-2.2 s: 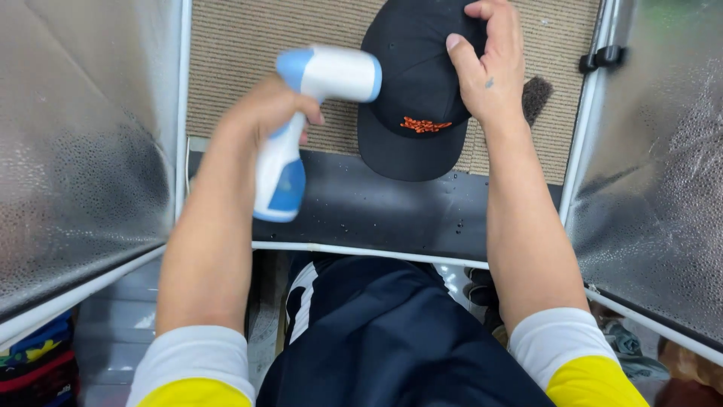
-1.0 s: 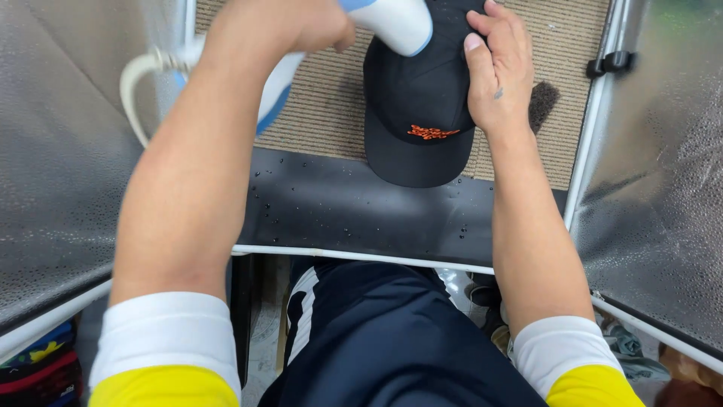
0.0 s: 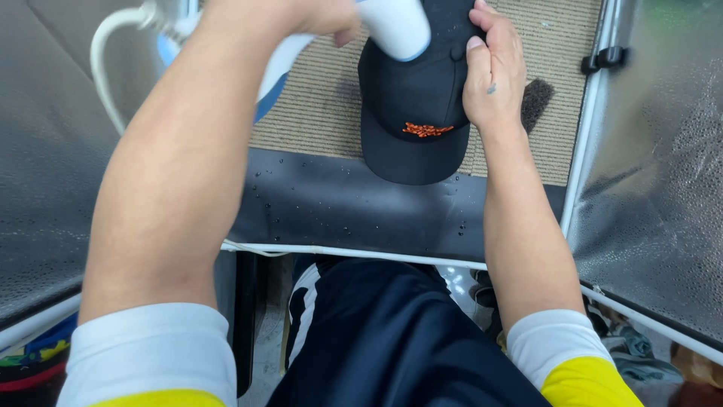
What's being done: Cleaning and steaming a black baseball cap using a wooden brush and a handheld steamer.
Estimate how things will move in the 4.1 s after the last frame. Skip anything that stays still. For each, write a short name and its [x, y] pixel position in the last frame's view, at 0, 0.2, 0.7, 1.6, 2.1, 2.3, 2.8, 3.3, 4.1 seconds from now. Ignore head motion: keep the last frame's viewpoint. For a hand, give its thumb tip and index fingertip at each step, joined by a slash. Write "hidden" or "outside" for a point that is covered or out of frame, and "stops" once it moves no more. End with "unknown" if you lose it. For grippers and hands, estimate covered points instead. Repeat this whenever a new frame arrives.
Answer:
white and blue handheld steamer: [300, 105] [298, 117] [310, 92] [655, 99] [572, 45] [576, 13] [574, 28] [564, 12] [574, 92]
black baseball cap with orange lettering: [418, 88] [423, 84] [427, 88] [436, 80] [435, 92] [441, 93] [437, 101] [440, 98] [433, 98]
right hand: [476, 43]/[474, 14] [480, 45]/[477, 13] [482, 46]/[478, 16] [629, 85]/[704, 37] [544, 66]/[574, 26] [536, 29]/[575, 18] [544, 45]/[591, 23] [532, 38]/[580, 13] [545, 85]/[549, 79]

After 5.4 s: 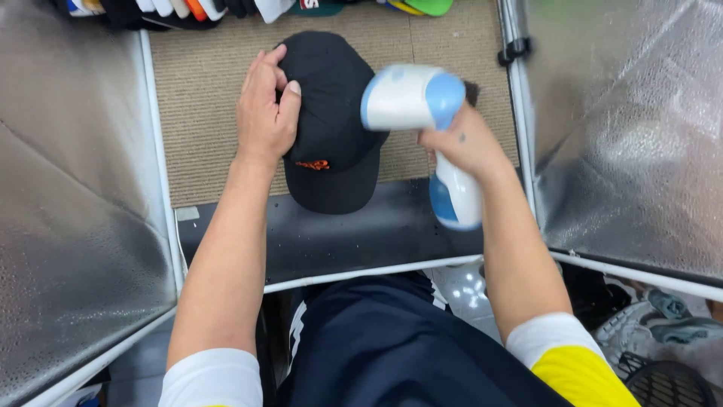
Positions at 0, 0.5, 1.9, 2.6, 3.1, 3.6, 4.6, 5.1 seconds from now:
white and blue handheld steamer: [435, 127] [420, 153] [443, 100] [448, 118] [444, 113] [444, 161] [451, 103] [443, 89]
black baseball cap with orange lettering: [331, 120] [325, 120] [335, 143] [331, 138] [333, 139] [330, 129] [361, 112] [357, 112]
left hand: [294, 86]/[287, 89] [287, 89]/[283, 86] [304, 127]/[298, 127] [298, 125]/[293, 122] [302, 125]/[297, 124] [299, 106]/[296, 81] [369, 55]/[352, 31] [346, 37]/[338, 25]
right hand: [422, 141]/[420, 120] [417, 168]/[421, 125] [426, 114]/[429, 111] [431, 130]/[434, 133] [429, 125]/[428, 127] [427, 172]/[430, 167] [438, 119]/[456, 90] [437, 112]/[469, 70]

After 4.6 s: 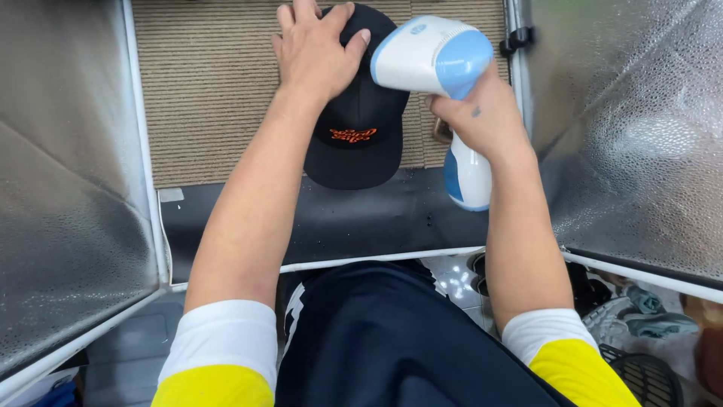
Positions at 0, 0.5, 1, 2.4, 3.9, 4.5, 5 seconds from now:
white and blue handheld steamer: [450, 90] [439, 77] [435, 85] [293, 175] [278, 116] [119, 90] [112, 73]
wooden brush: [443, 127] [443, 127] [443, 127] [443, 127] [443, 127] [443, 127] [451, 108]
black baseball cap with orange lettering: [356, 96] [352, 97] [341, 87] [354, 95] [356, 103] [351, 95] [365, 92]
left hand: [367, 36]/[350, 10] [344, 15]/[335, 3] [334, 104]/[332, 91] [313, 184]/[304, 184] [303, 122]/[280, 95] [202, 97]/[151, 84] [167, 80]/[138, 79]
right hand: [437, 107]/[456, 77] [436, 99]/[470, 57] [421, 123]/[435, 81] [352, 21]/[341, 2] [352, 24]/[342, 4] [378, 15]/[372, 5] [453, 85]/[475, 64]

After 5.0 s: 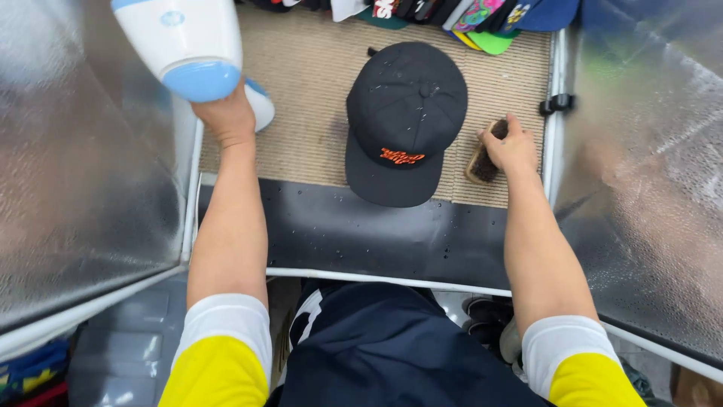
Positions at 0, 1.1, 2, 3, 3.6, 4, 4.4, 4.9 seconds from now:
wooden brush: [489, 153] [464, 83] [391, 67] [455, 44] [472, 98] [419, 111] [406, 107] [444, 62]
black baseball cap with orange lettering: [403, 122] [391, 140] [399, 137] [390, 138] [393, 144] [391, 135] [391, 143] [396, 142]
left hand: [234, 76]/[210, 70] [363, 195]/[359, 188] [362, 200]/[359, 198] [360, 202]/[357, 203] [359, 202]/[356, 202] [360, 202]/[355, 206] [380, 192]/[362, 171] [427, 168]/[427, 146]
right hand: [488, 132]/[511, 117] [462, 127]/[473, 87] [423, 87]/[415, 67] [447, 83]/[450, 56] [472, 140]/[480, 105] [434, 146]/[432, 114] [422, 132]/[413, 95] [451, 74]/[448, 53]

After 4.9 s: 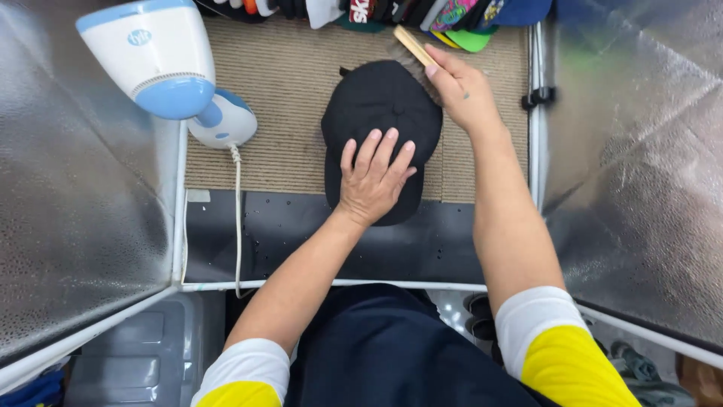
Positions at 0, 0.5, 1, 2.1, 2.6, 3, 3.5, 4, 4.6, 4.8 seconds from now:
wooden brush: [418, 57] [410, 60] [447, 71] [417, 56] [417, 65] [420, 95] [446, 148] [435, 148] [443, 147] [456, 105]
left hand: [414, 164]/[412, 141] [412, 164]/[411, 142] [355, 178]/[317, 159] [400, 167]/[403, 152] [405, 184]/[400, 158] [386, 149]/[379, 132] [376, 142]/[371, 129] [374, 142]/[370, 129] [373, 142]/[372, 127] [389, 130]/[376, 113]
right hand: [431, 67]/[427, 46] [422, 77]/[417, 59] [462, 81]/[455, 50] [421, 59]/[420, 58] [427, 72]/[421, 71] [428, 108]/[431, 81] [448, 147]/[450, 136] [440, 139]/[440, 136] [445, 118]/[443, 123] [438, 118]/[475, 96]

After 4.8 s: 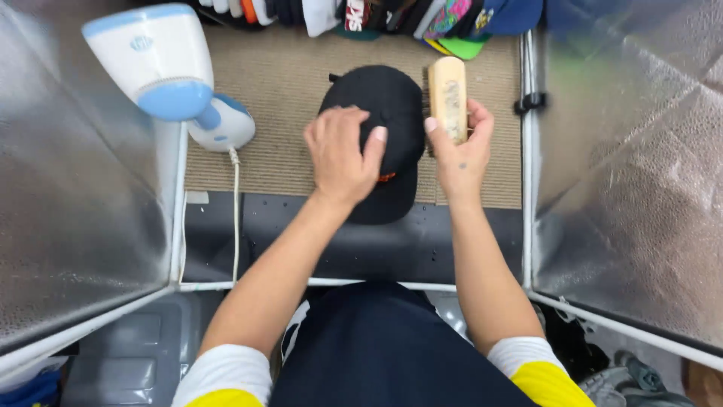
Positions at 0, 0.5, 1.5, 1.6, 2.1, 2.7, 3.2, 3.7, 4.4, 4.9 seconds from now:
wooden brush: [446, 104] [391, 79] [363, 44] [325, 57] [313, 98] [306, 109] [350, 111] [327, 106] [331, 115] [300, 101]
left hand: [380, 127]/[368, 111] [378, 104]/[375, 52] [361, 61]/[348, 46] [338, 58]/[316, 56] [322, 70]/[307, 70] [325, 126]/[307, 97] [356, 143]/[343, 104] [337, 141]/[327, 103] [323, 141]/[304, 111] [323, 129]/[303, 97]
right hand: [429, 117]/[465, 96] [371, 151]/[381, 131] [351, 140]/[382, 101] [350, 138]/[382, 107] [351, 135]/[381, 104] [404, 92]/[400, 75] [399, 82]/[396, 79] stops

